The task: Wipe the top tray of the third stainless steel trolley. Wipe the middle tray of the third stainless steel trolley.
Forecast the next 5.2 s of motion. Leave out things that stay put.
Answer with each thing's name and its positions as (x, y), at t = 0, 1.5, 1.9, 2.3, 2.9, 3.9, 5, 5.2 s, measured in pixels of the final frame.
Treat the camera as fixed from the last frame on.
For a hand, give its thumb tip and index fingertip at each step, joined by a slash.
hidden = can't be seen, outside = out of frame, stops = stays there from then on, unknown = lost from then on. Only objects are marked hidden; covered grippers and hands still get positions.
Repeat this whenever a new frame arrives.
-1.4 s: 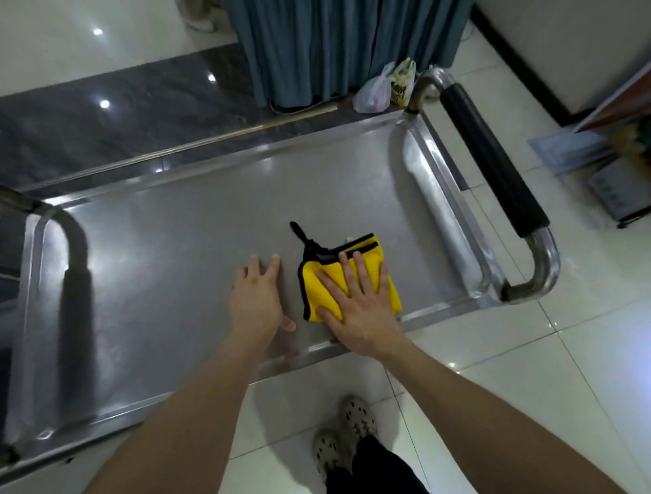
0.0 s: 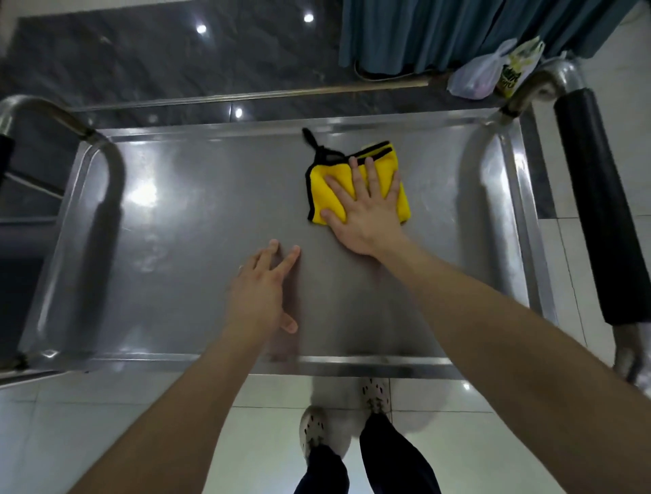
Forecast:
yellow cloth with black trim: (356, 185) (336, 182) (294, 156) (273, 292) (254, 326) (104, 209) (95, 338) (90, 373)
left hand: (303, 324)/(297, 235) (228, 313)/(212, 236) (226, 314)/(211, 229) (218, 330)/(208, 239) outside outside (65, 371)/(82, 371) (57, 414)/(68, 407)
right hand: (325, 211)/(332, 178) (294, 194)/(322, 158) (259, 180)/(272, 150) (239, 320)/(245, 281) (219, 347)/(232, 305) (68, 236)/(84, 202) (143, 352)/(159, 358) (143, 388)/(155, 389)

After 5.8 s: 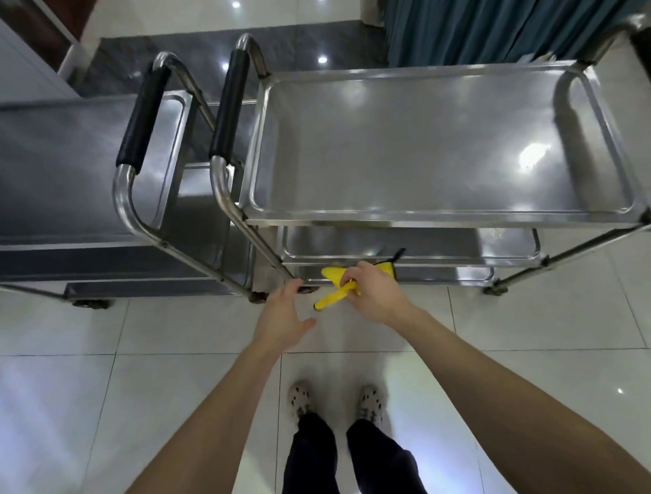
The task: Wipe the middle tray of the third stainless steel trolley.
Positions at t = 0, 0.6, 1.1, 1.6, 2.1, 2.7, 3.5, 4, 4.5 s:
yellow cloth with black trim: (353, 279) (330, 300) (322, 291) (331, 252) (323, 248) (305, 205) (387, 229) (337, 211) (326, 233)
left hand: (317, 320)/(299, 281) (309, 298)/(312, 300) (308, 268)/(305, 265) (276, 261)/(264, 265) (273, 230)/(275, 243) (271, 231)/(269, 244) (271, 225)/(269, 241) (269, 231)/(269, 240) (266, 230)/(270, 241)
right hand: (351, 292)/(343, 286) (332, 284)/(336, 280) (341, 273)/(343, 265) (314, 252)/(322, 235) (304, 246)/(309, 227) (284, 206)/(292, 189) (371, 228)/(385, 209) (314, 214)/(326, 193) (311, 236)/(313, 216)

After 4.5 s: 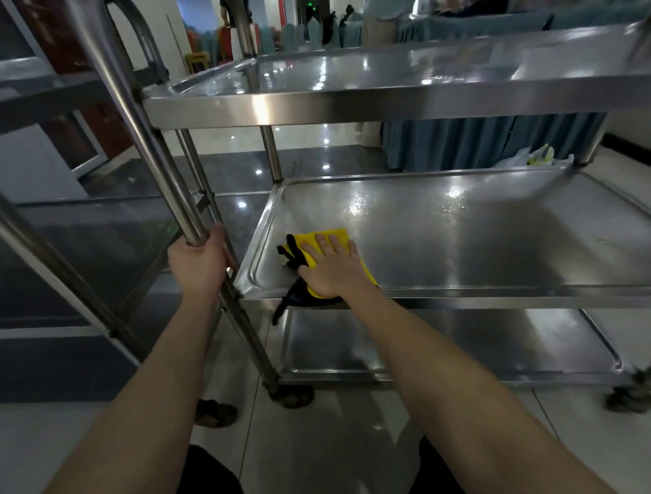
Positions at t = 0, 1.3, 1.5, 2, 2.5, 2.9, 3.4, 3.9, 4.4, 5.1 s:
yellow cloth with black trim: (325, 265) (309, 268) (384, 264) (419, 243) (316, 269) (429, 267) (436, 266) (530, 259) (526, 241) (492, 237)
left hand: (217, 224)/(222, 249) (207, 229)/(211, 255) (207, 229)/(215, 250) (213, 231)/(225, 252) (210, 222)/(216, 247) (266, 241)/(233, 251) (380, 248)/(366, 251) (453, 248)/(436, 240) (450, 249)/(436, 250) (450, 251)/(438, 248)
right hand: (300, 264)/(305, 239) (285, 274)/(284, 249) (362, 266)/(360, 240) (385, 236)/(402, 217) (297, 275)/(289, 249) (406, 272)/(398, 243) (419, 266)/(408, 239) (501, 254)/(504, 229) (512, 239)/(505, 216) (476, 239)/(470, 218)

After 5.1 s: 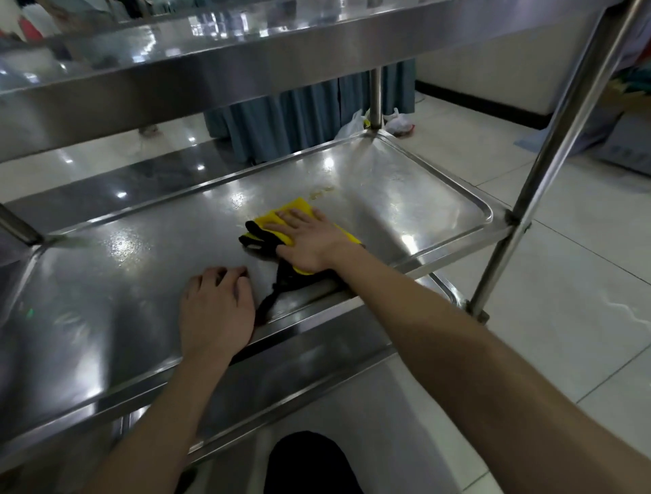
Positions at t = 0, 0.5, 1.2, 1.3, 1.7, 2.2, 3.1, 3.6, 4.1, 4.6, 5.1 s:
yellow cloth with black trim: (297, 236) (431, 211) (438, 201) (427, 201) (307, 257) (453, 205) (281, 259) (175, 328) (126, 320) (15, 422) (211, 382)
left hand: (236, 281)/(237, 274) (239, 280)/(241, 273) (241, 279)/(242, 272) (242, 276)/(242, 273) (234, 275)/(236, 276) (238, 278)/(240, 274) (116, 323)/(105, 306) (19, 369)/(2, 359) outside outside outside
right hand: (279, 247)/(271, 222) (399, 213)/(405, 189) (415, 198)/(420, 177) (392, 201)/(401, 180) (287, 271)/(269, 244) (433, 207)/(433, 184) (246, 269)/(239, 240) (143, 355)/(116, 326) (73, 346)/(76, 306) outside (233, 414)/(200, 371)

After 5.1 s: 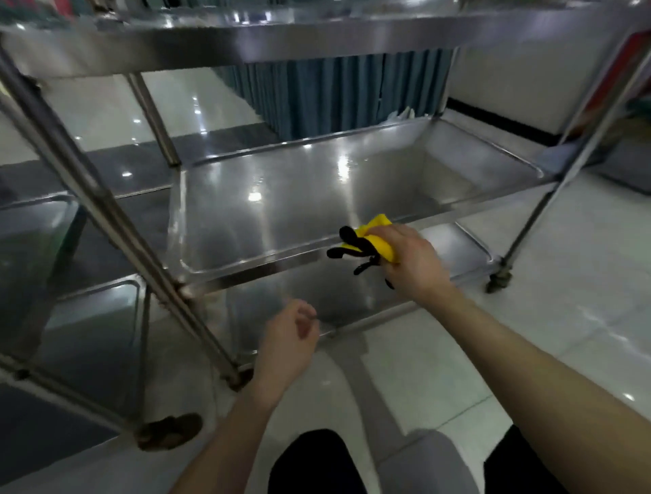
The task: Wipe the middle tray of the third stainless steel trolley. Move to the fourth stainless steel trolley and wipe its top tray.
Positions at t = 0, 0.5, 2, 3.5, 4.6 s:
yellow cloth with black trim: (374, 242) outside outside outside outside
left hand: (314, 322)/(313, 317) (467, 287)/(461, 278) outside outside outside
right hand: (387, 264)/(367, 234) outside outside outside outside

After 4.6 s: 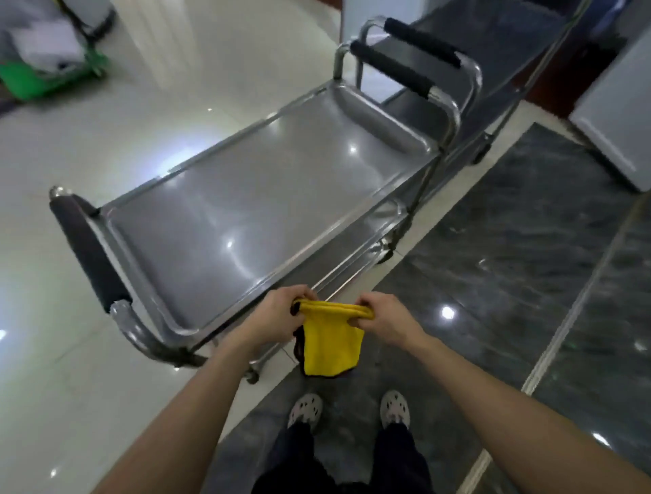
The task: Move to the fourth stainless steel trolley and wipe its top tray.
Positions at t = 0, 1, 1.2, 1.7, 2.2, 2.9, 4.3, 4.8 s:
yellow cloth with black trim: (331, 337) (285, 351) (270, 336) (258, 323) (256, 315) (217, 307) (235, 312) (290, 278)
left hand: (304, 313)/(317, 305) (259, 355)/(261, 351) (246, 332)/(238, 320) (216, 356)/(196, 363) (206, 344)/(208, 359) (205, 351)/(209, 366) (202, 350)/(206, 367) (249, 336)/(242, 341)
right hand: (351, 324)/(357, 319) (292, 337)/(289, 316) (273, 314)/(271, 299) (245, 340)/(238, 317) (238, 333)/(233, 308) (201, 327)/(193, 307) (230, 326)/(216, 311) (279, 295)/(267, 273)

